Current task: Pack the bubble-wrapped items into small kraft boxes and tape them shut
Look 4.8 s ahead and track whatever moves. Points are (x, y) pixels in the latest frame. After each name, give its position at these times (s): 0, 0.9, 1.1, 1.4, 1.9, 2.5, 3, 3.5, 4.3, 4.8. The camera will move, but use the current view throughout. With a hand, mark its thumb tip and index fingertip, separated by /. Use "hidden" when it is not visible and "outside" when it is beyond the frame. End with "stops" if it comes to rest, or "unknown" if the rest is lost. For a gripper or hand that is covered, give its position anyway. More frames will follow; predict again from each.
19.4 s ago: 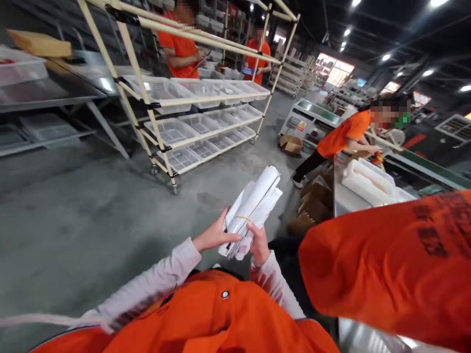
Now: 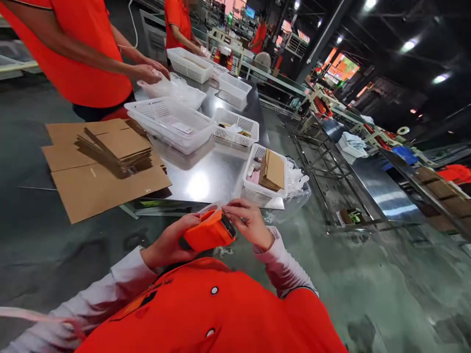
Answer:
orange tape dispenser: (210, 229) (187, 230) (184, 233) (187, 227) (194, 228) (195, 215) (193, 215) (190, 195) (185, 172) (221, 176)
right hand: (225, 214)/(216, 210) (209, 230)/(210, 226) (203, 220)/(204, 222) (199, 206)/(199, 209) (199, 208)/(210, 205) (207, 204)/(205, 204) (201, 197)/(201, 203) (213, 196)/(210, 202) (202, 169)/(204, 170) (235, 181)/(238, 188)

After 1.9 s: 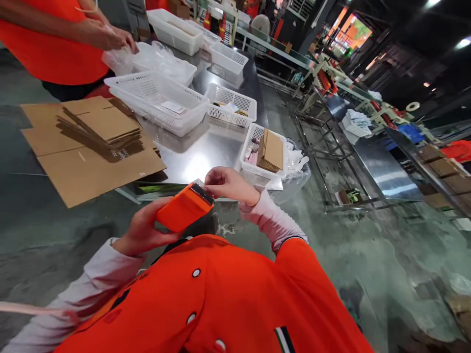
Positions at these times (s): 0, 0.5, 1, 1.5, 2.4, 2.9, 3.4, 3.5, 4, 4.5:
orange tape dispenser: (185, 207) (187, 194) (184, 193) (179, 174) (174, 151) (215, 157) (188, 159) (203, 158) (203, 158) hidden
left hand: (180, 222)/(175, 204) (183, 212)/(174, 206) (180, 210)/(172, 204) unknown
right hand: (191, 188)/(204, 185) (200, 184)/(198, 184) (192, 176)/(193, 183) (204, 175)/(202, 182) (193, 150)/(197, 151) (229, 161)/(233, 168) (245, 156)/(249, 168) (244, 156)/(247, 168) (239, 159)/(242, 165) (293, 158)/(290, 164)

